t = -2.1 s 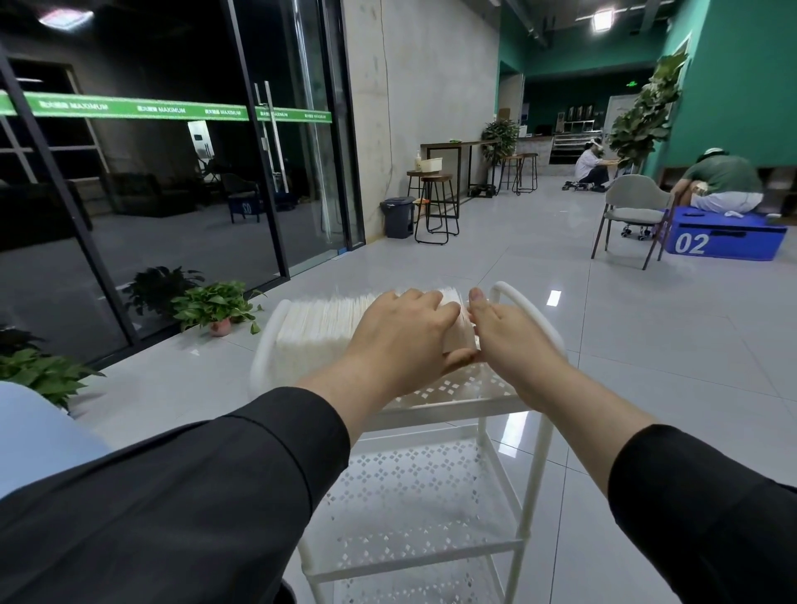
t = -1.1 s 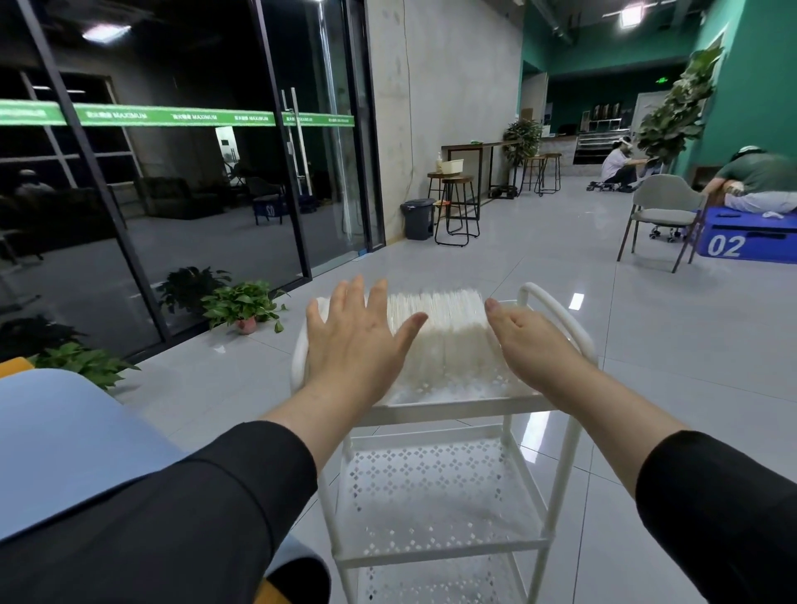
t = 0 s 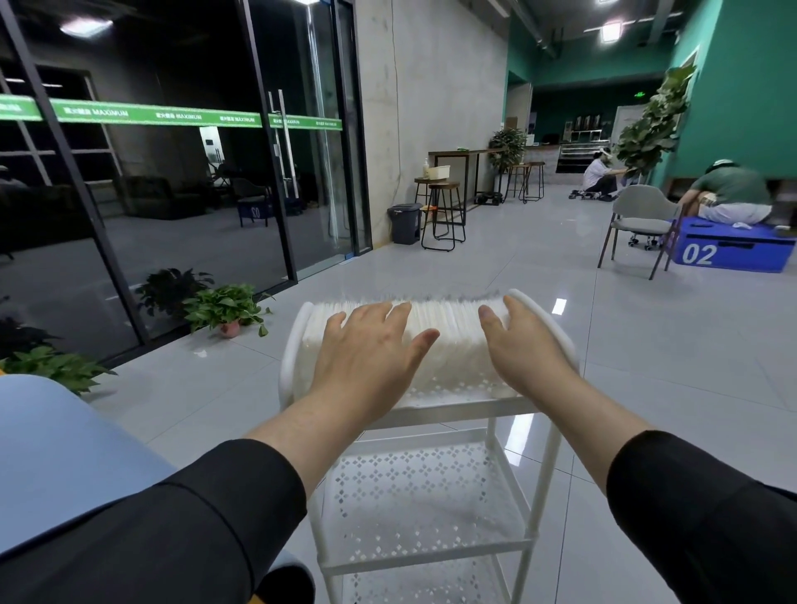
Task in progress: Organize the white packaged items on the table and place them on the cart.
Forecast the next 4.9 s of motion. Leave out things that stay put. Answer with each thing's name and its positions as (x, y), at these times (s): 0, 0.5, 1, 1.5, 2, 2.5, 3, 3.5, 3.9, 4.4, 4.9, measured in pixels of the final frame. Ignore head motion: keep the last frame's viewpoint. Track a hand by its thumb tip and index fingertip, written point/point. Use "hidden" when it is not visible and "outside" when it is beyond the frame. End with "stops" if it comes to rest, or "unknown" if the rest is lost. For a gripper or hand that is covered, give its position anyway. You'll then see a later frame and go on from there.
left hand: (429, 329)/(405, 303) (426, 335)/(404, 314) (423, 332)/(408, 321) outside/(1, 371) unknown
right hand: (487, 305)/(505, 296) (483, 315)/(505, 298) (469, 360)/(483, 331) (80, 420)/(104, 341) unknown

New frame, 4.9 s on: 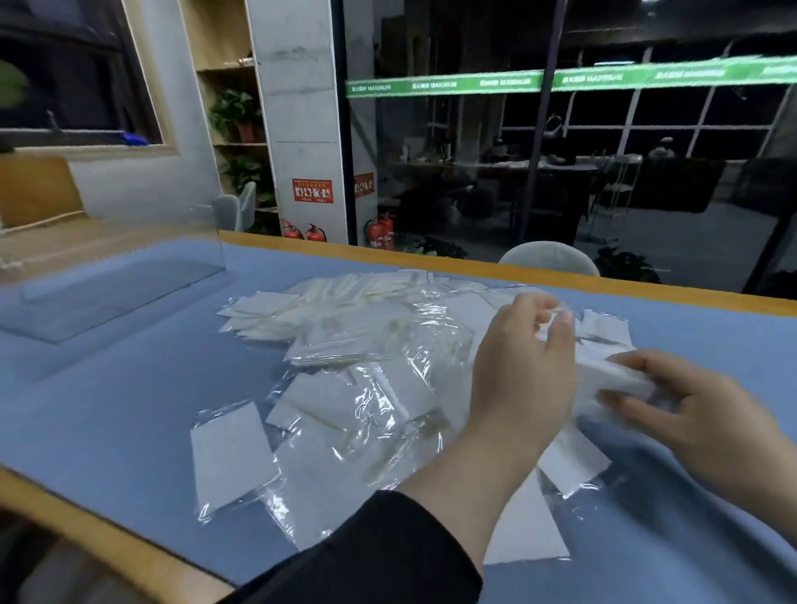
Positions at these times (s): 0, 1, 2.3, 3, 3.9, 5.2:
stack of white wrapped packets: (600, 384) (472, 362) (426, 393) (172, 326) (215, 325) outside
left hand: (560, 309)/(562, 310) (226, 438)/(219, 384) (392, 352)/(378, 347) (177, 323)/(163, 323) (217, 342)/(203, 337) outside
right hand: (606, 399)/(602, 385) (488, 373)/(491, 353) (436, 417)/(438, 371) (332, 372)/(336, 307) (398, 233)/(390, 234) outside

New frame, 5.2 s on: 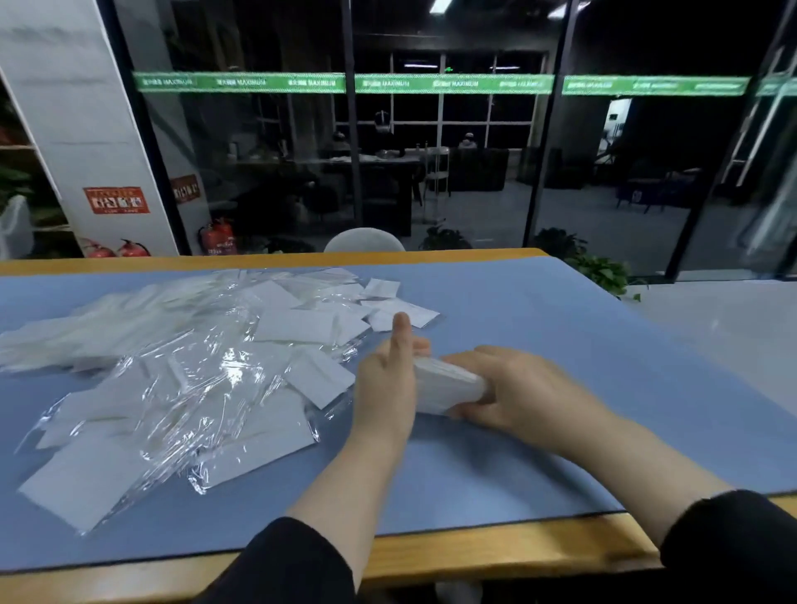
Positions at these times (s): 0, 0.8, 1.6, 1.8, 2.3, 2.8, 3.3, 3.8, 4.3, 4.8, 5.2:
stack of white wrapped packets: (442, 385) (483, 385) outside outside outside outside outside outside outside outside outside
left hand: (403, 307)/(437, 345) (443, 333)/(459, 343) outside outside outside outside outside outside outside outside outside
right hand: (453, 411)/(435, 365) (490, 397)/(486, 362) outside outside unknown

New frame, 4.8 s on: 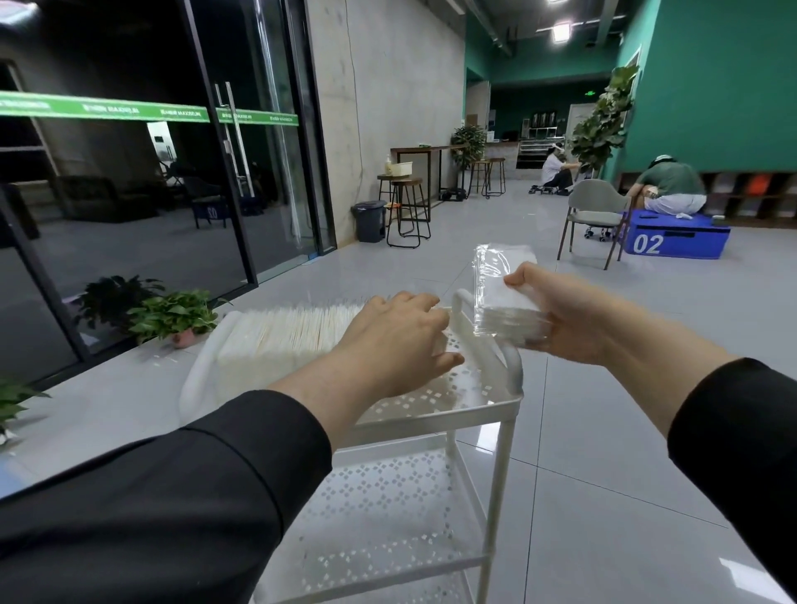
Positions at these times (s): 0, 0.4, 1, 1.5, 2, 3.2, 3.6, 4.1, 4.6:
row of white wrapped packets: (330, 349) (324, 348) (316, 348) (334, 351) (341, 351) outside hidden hidden hidden
stack of white wrapped packets: (508, 294) (468, 313) (449, 341) (466, 338) (467, 334) hidden hidden hidden hidden
left hand: (463, 351)/(442, 323) (453, 354)/(430, 325) (449, 357)/(424, 314) (487, 357)/(446, 309) (495, 353)/(446, 311) unknown
right hand: (499, 282)/(493, 294) (460, 296)/(479, 288) (433, 305)/(461, 304) (481, 288)/(469, 318) (479, 305)/(469, 333) unknown

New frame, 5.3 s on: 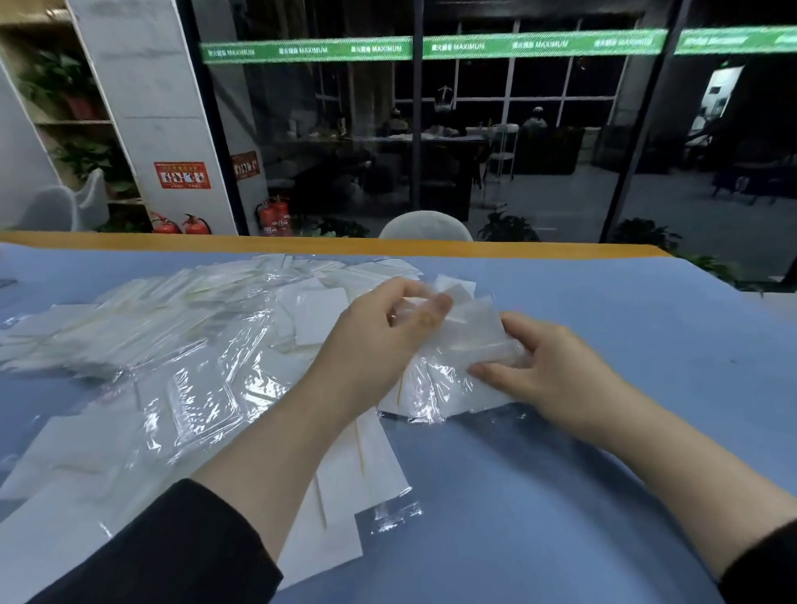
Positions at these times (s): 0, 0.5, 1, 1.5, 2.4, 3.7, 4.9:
bunch of white wrapped packets: (455, 349) (455, 335) (467, 364) (479, 357) (379, 279) (459, 369) (427, 283)
left hand: (449, 290)/(445, 309) (386, 287)/(409, 296) (416, 273)/(432, 316) (440, 297)/(452, 318) (374, 297)/(363, 256) (442, 313)/(450, 324) (408, 303)/(390, 290)
right hand: (470, 366)/(475, 350) (468, 353)/(473, 338) (475, 383)/(492, 351) (493, 370)/(495, 340) (425, 366)/(464, 324) (469, 371)/(461, 325) (512, 262)/(516, 225)

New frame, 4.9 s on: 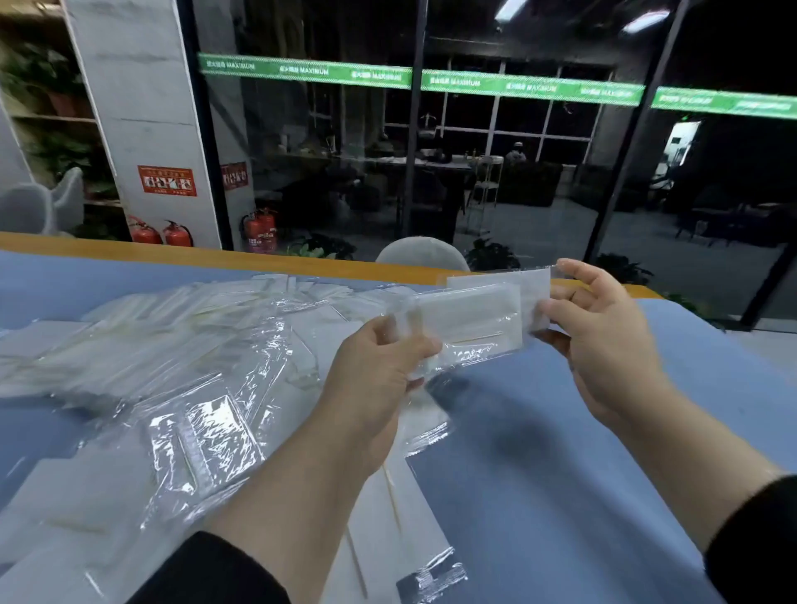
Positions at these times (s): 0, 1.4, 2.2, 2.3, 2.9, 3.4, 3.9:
bunch of white wrapped packets: (463, 324) outside outside outside outside (502, 426) (663, 424)
left hand: (444, 344)/(428, 330) outside outside outside outside (457, 352)/(443, 358) (674, 409)/(657, 403)
right hand: (544, 305)/(549, 269) (344, 520)/(373, 449) (63, 515)/(205, 395) (73, 515)/(190, 388) (285, 357)/(311, 304) (540, 405)/(554, 328) (702, 458)/(701, 412)

